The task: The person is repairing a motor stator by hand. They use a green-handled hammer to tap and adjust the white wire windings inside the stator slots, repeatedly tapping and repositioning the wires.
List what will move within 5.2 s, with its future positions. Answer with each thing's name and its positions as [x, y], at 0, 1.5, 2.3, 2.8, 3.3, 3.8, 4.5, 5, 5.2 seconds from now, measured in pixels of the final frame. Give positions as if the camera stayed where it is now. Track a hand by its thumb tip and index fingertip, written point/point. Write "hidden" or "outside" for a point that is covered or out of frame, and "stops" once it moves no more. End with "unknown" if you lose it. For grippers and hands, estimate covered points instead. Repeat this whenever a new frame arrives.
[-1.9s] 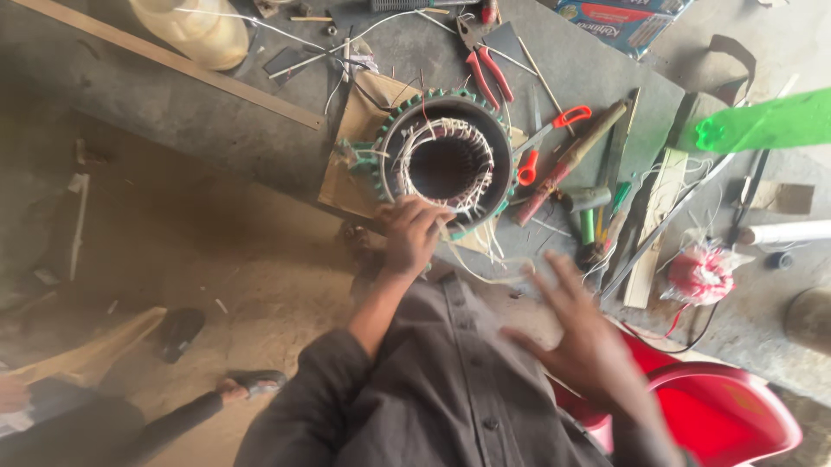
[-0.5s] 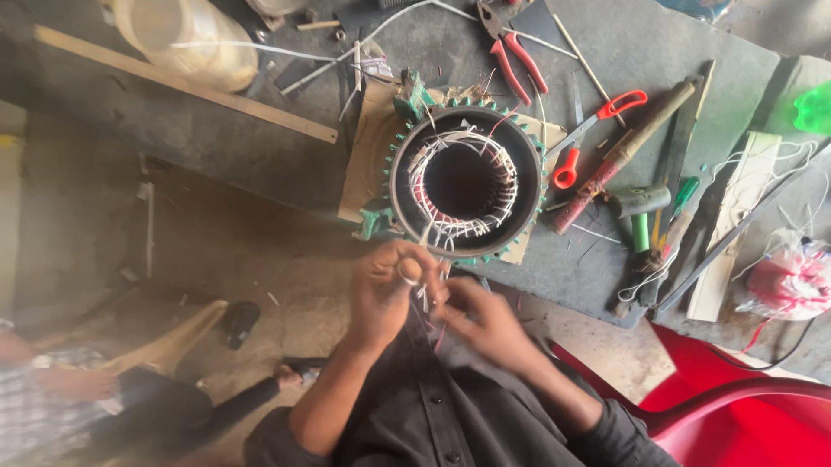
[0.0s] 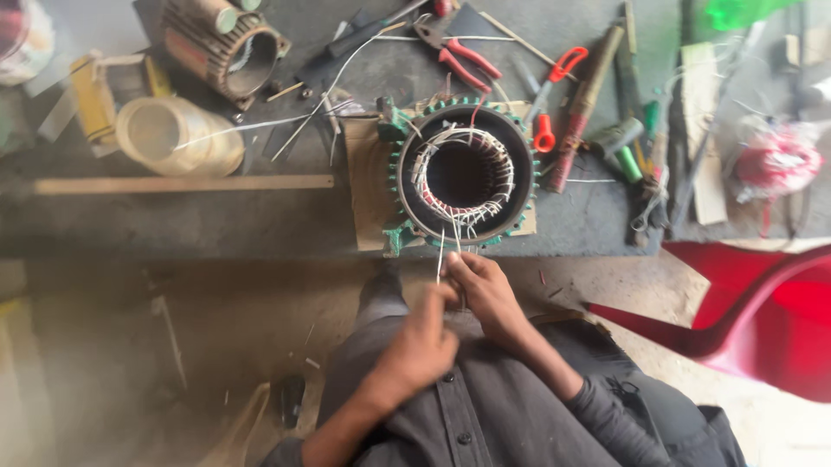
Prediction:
green-handled hammer: [621, 144] [529, 267] [477, 272] [514, 356] [531, 262] [490, 214] [548, 182] [529, 199] [494, 231]
left hand: [454, 315]/[449, 291] [481, 173]/[461, 153] [500, 159]/[478, 161] [502, 149]/[481, 154] [507, 172]/[496, 176] [451, 348]/[445, 317] [461, 385]/[447, 332] [473, 382]/[457, 292] [482, 385]/[464, 318]
right hand: [452, 256]/[443, 275] [532, 274]/[530, 263] [454, 287]/[458, 291] [477, 279]/[469, 288] [521, 272]/[503, 283] [498, 226]/[483, 258] [521, 191]/[491, 222] [502, 240]/[510, 248] [502, 259]/[497, 267]

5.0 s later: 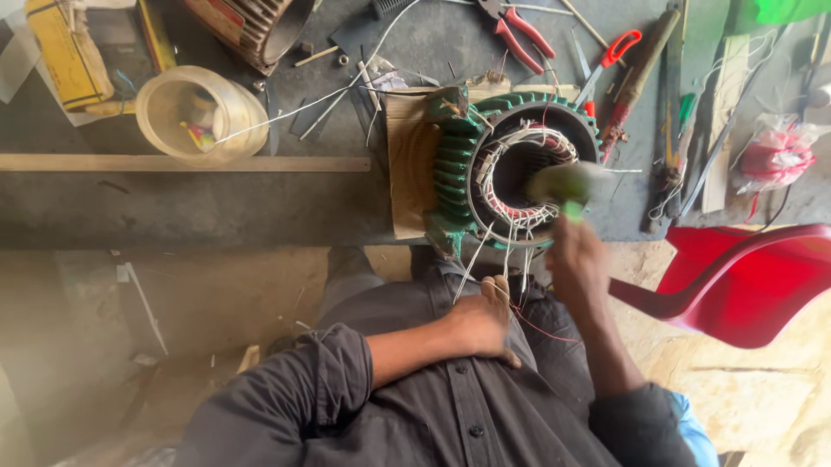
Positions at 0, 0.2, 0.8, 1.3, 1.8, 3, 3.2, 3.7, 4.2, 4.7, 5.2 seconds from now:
green-handled hammer: [570, 189] [533, 221] [547, 183] [663, 168] [629, 181] [624, 187] stops
left hand: [517, 370]/[496, 281] [522, 370]/[495, 303] [541, 358]/[511, 269] [536, 346]/[498, 257] [552, 318]/[522, 307] [469, 239]/[455, 217] [500, 177]/[512, 115] [498, 174]/[512, 119] [487, 183]/[478, 107] [511, 199]/[466, 104] [516, 209]/[493, 119]
right hand: [546, 233]/[550, 240] [548, 254]/[540, 259] [549, 210]/[553, 225] [638, 188]/[625, 205] [647, 173]/[647, 175] [532, 171]/[532, 193] [529, 138]/[532, 165] [509, 150]/[505, 177] [488, 203]/[500, 222] [467, 246]/[474, 251] [519, 218]/[520, 210]

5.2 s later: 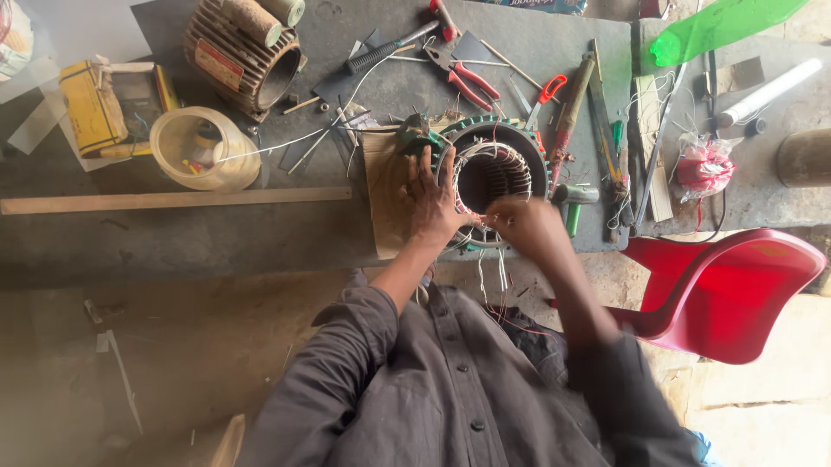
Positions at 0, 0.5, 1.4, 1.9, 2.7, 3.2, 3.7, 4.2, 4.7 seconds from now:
left hand: [483, 224]/[451, 145] [485, 225]/[450, 142] [480, 224]/[448, 146] [474, 220]/[448, 147] [473, 221]/[475, 210] [467, 221]/[476, 214] [466, 216]/[479, 218] [462, 210]/[478, 212] [467, 223]/[473, 215]
right hand: [481, 218]/[482, 212] [471, 221]/[491, 217] [514, 197]/[521, 200] [536, 212]/[524, 207] [537, 283]/[518, 268] [503, 264]/[522, 243] [498, 219]/[495, 228] [525, 185]/[522, 207] [499, 187]/[495, 211]

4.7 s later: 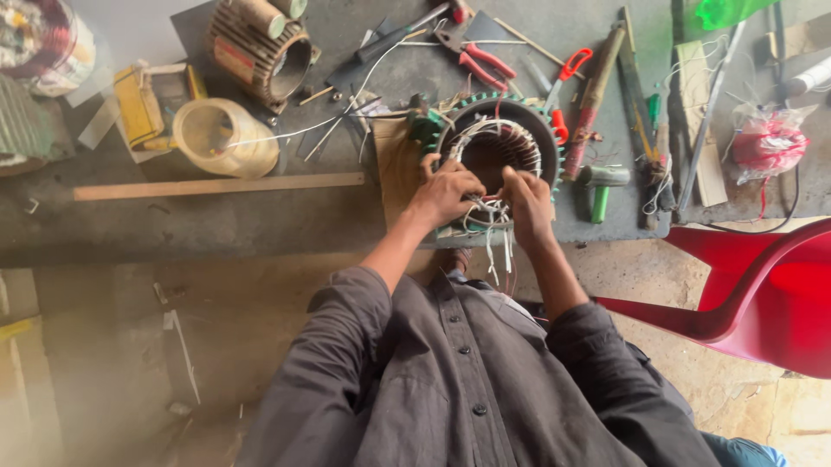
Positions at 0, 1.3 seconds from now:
left hand: [478, 205]/[484, 196] [468, 270]/[462, 245]
right hand: [508, 165]/[504, 190] [499, 237]/[492, 257]

